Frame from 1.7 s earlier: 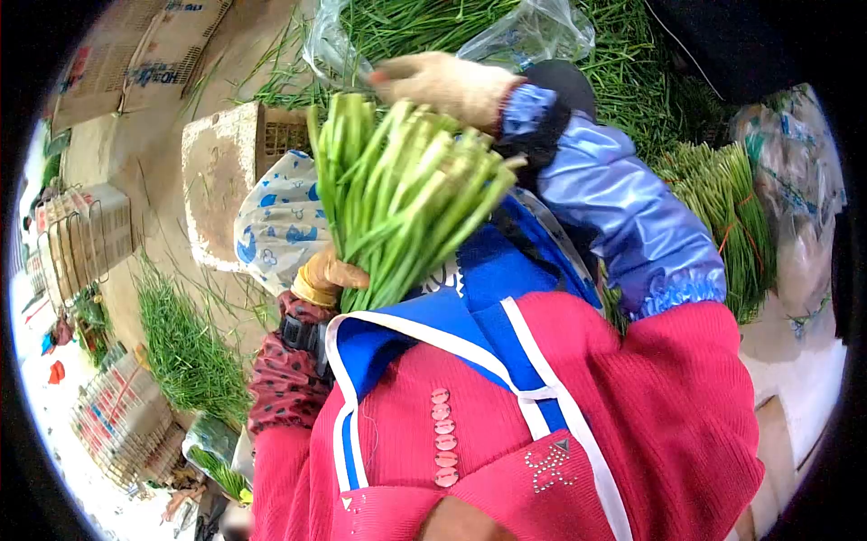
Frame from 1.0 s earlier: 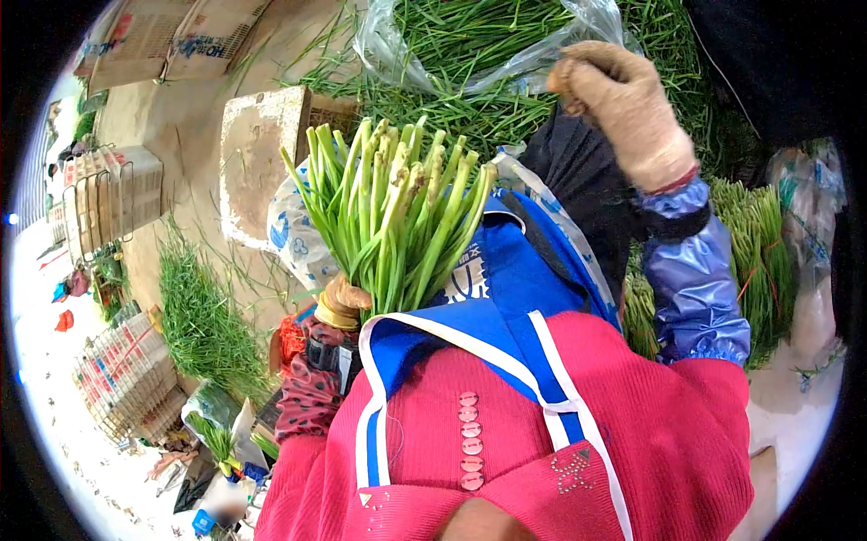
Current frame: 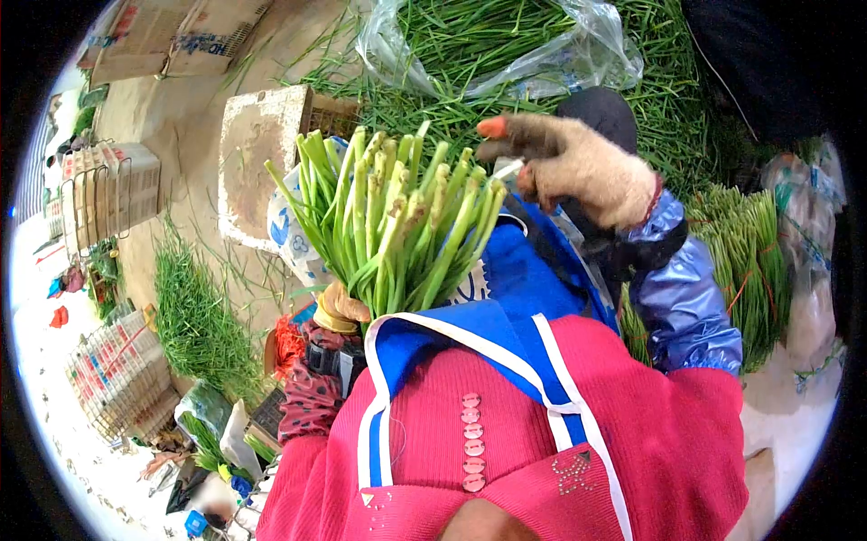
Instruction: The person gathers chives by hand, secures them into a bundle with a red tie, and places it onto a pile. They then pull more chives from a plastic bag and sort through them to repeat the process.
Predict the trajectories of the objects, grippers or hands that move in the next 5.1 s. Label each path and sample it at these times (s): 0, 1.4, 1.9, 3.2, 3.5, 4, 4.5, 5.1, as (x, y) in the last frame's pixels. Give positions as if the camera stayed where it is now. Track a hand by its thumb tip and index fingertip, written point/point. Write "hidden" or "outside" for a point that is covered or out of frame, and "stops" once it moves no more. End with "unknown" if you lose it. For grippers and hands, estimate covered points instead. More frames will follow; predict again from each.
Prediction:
bunch of green chives: (397, 227) (439, 207) (446, 197) (406, 134) (406, 191) (370, 176) (248, 45) (355, 19)
left hand: (373, 327)/(393, 258) (370, 292)/(427, 226) (409, 282)/(366, 149) (144, 296)/(208, 63) (207, 250)/(315, 125) (245, 199)/(244, 132) (134, 187)/(124, 183) (270, 328)/(263, 327)
right hand: (527, 183)/(489, 140) (484, 237)/(464, 111) (418, 159)/(397, 90) (130, 218)/(113, 158) (189, 205)/(158, 185) (108, 205)/(99, 122) (235, 188)/(198, 119) (273, 113)/(256, 107)

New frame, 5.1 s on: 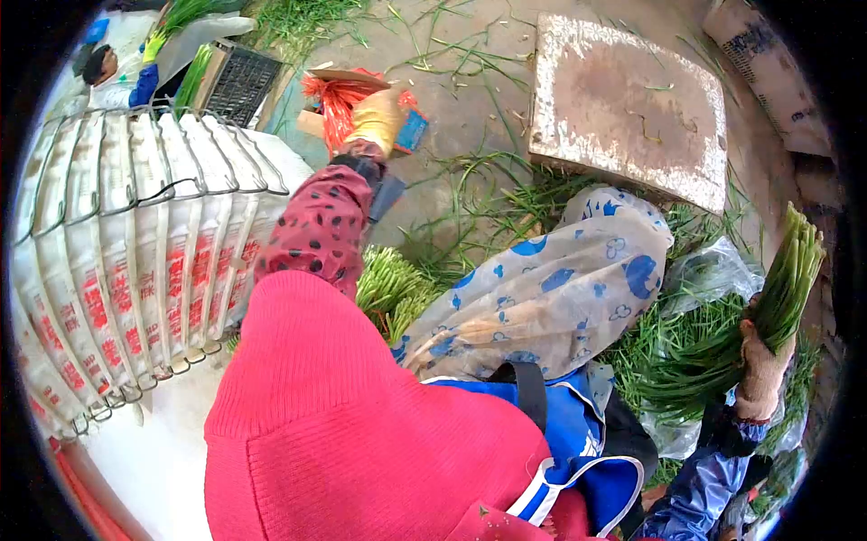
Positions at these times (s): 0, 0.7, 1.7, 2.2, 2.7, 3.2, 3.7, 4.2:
bunch of green chives: (759, 331) (749, 262) (723, 195) (768, 389) stops
bunch of green chives: hidden hidden hidden hidden hidden (719, 396) (733, 419) (743, 416)
red tie: hidden (579, 68) (589, 121) stops
clear plastic bag of chives: (709, 440) (709, 440) (709, 440) (709, 440) (722, 397) (724, 416) (702, 399) (702, 361)
left hand: (411, 104)/(408, 86) (584, 74)/(580, 72) (590, 157)/(610, 134) (653, 155)/(674, 135) (704, 408)/(712, 406) (711, 397)/(735, 394) (731, 420)/(746, 416) (736, 420)/(751, 416)
right hand: (749, 324)/(762, 295) (734, 270)/(755, 232) (655, 85)/(657, 72) (722, 343)/(728, 329) (718, 437)/(722, 437) (725, 454)/(729, 449) (724, 457)/(727, 453) (733, 426)/(744, 422)

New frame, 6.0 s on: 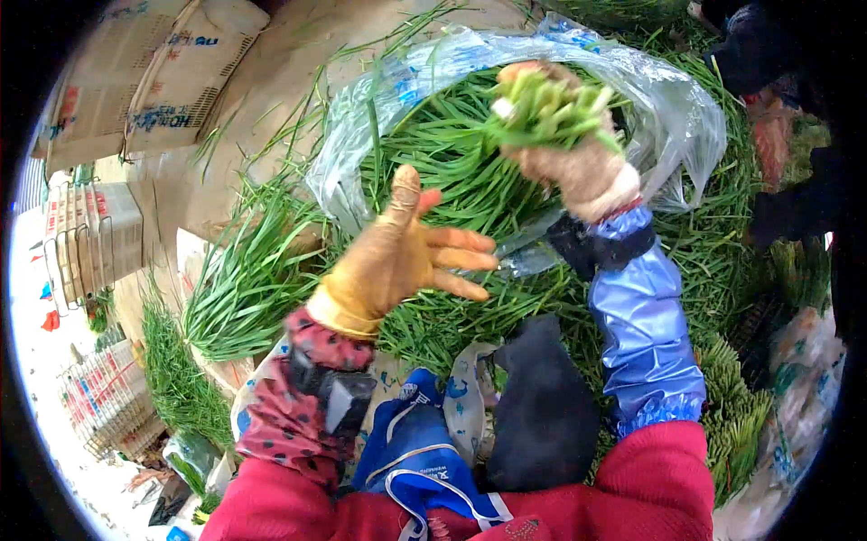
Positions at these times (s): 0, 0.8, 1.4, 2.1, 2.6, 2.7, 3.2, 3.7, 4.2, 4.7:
bunch of green chives: (522, 135) (381, 464) (302, 510) (306, 188) (289, 198) (211, 301) (405, 100) outside outside (325, 458)
left hand: (395, 167)/(454, 197) (332, 458)/(432, 402) outside/(378, 497) (377, 258)/(344, 151) (413, 233)/(318, 122) (396, 259)/(281, 155) (364, 465)/(450, 395) (339, 539)/outside outside (327, 528)/(335, 519)
right hand: (504, 148)/(499, 98) outside outside/(352, 529) (368, 267)/(330, 159) (244, 208)/(213, 172) (187, 268)/(108, 207) (348, 177)/(315, 112) outside outside/(330, 530) (444, 416)/(433, 399)

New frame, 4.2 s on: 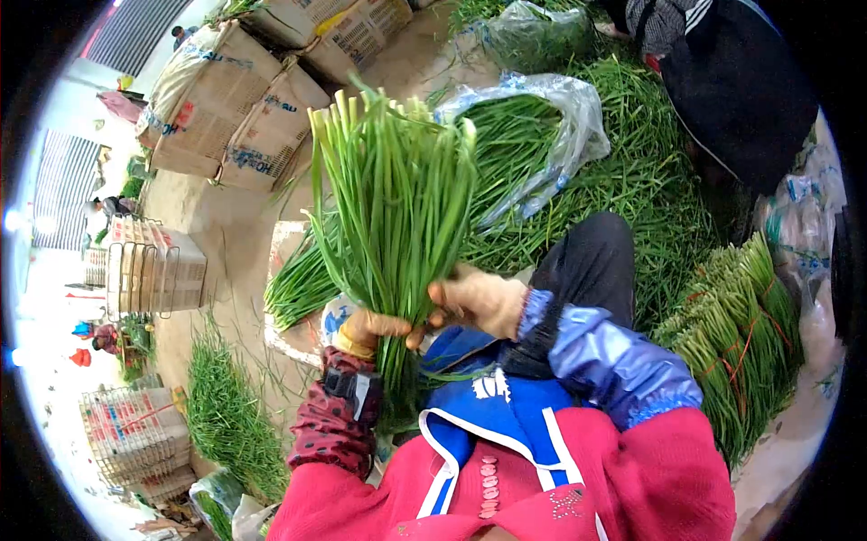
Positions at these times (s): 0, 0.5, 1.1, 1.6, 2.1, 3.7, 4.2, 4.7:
bunch of green chives: (393, 223) (405, 298) (394, 314) (398, 325) (411, 328) (396, 319) (370, 314) (371, 324)
loose chive leaves: hidden hidden hidden hidden (544, 259) (462, 213) (513, 202) (461, 224)
left hand: (407, 329)/(431, 289) (394, 396)/(403, 388) (385, 408)/(393, 385) (390, 405)/(396, 387) (378, 407)/(391, 379) (360, 374)/(360, 339) (309, 358)/(336, 323) (323, 366)/(348, 337)
right hand: (437, 289)/(416, 274) (482, 196)/(476, 198) (454, 255)/(451, 240) (449, 276)/(438, 232) (513, 222)/(508, 218) (471, 225)/(463, 220) (501, 201)/(499, 196) (449, 232)/(456, 226)

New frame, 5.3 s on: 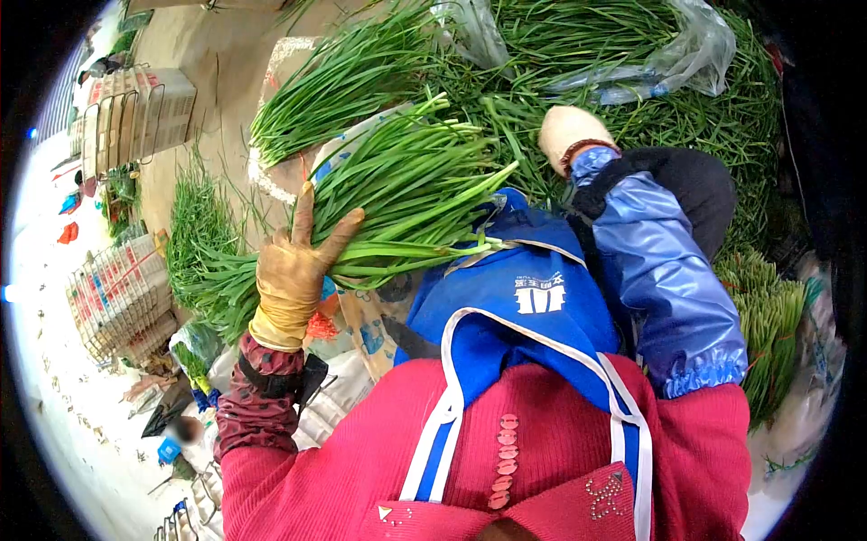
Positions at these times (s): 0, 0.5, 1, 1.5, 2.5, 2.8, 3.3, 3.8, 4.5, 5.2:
bunch of green chives: (386, 200) (392, 226) (390, 226) (389, 231) (400, 180) (395, 180) (397, 177) (400, 174) (385, 163) (384, 174)
left hand: (314, 241)/(363, 210) (318, 254)/(366, 231) (313, 255)/(353, 237) (313, 254)/(357, 232) (337, 252)/(325, 208) (338, 249)/(320, 206) (341, 251)/(322, 204) (343, 251)/(318, 198) (351, 251)/(320, 192) (351, 254)/(327, 192)
right hand: (557, 151)/(557, 149) (488, 146)/(494, 149) (436, 133)/(451, 126) (431, 154)/(426, 136) (453, 57)/(435, 55) outside (438, 104)/(434, 67) (526, 156)/(526, 120) (473, 183)/(506, 177) (448, 168)/(447, 153)

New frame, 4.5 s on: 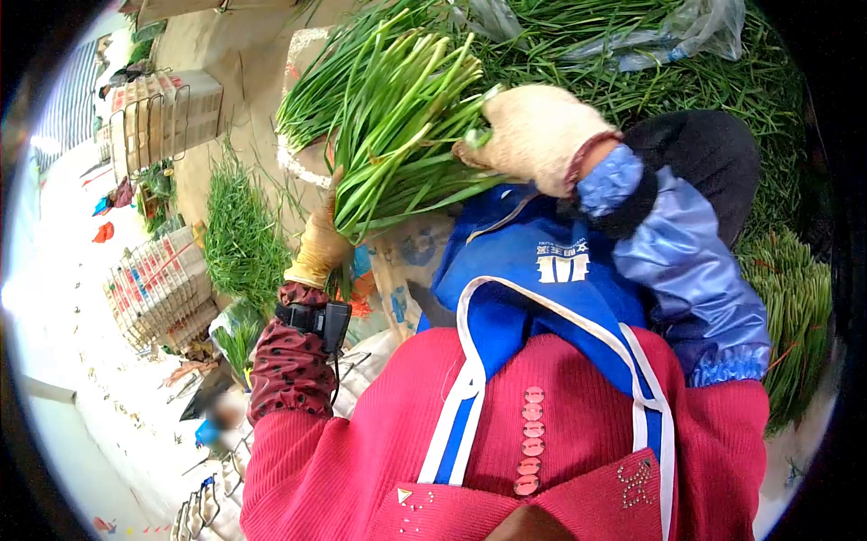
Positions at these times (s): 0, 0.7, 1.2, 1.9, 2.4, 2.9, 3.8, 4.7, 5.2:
bunch of green chives: (400, 135) (398, 145) (397, 149) (400, 139) (393, 128) (386, 136) (371, 109) (471, 154) (477, 188)
left hand: (371, 221)/(337, 166) (370, 223)/(343, 165) (355, 224)/(344, 165) (362, 232)/(358, 191) (365, 239)/(363, 195) (362, 238)/(363, 201) (352, 232)/(360, 212) (403, 264)/(415, 204) (366, 331)/(387, 262)
right hand: (474, 141)/(512, 136) (453, 131)/(452, 117) (435, 131)/(440, 118) (503, 112)/(493, 71) (486, 23)/(488, 10) (391, 27)/(393, 16) (408, 218)/(385, 205) (455, 97)/(444, 83) (436, 86)/(430, 80)

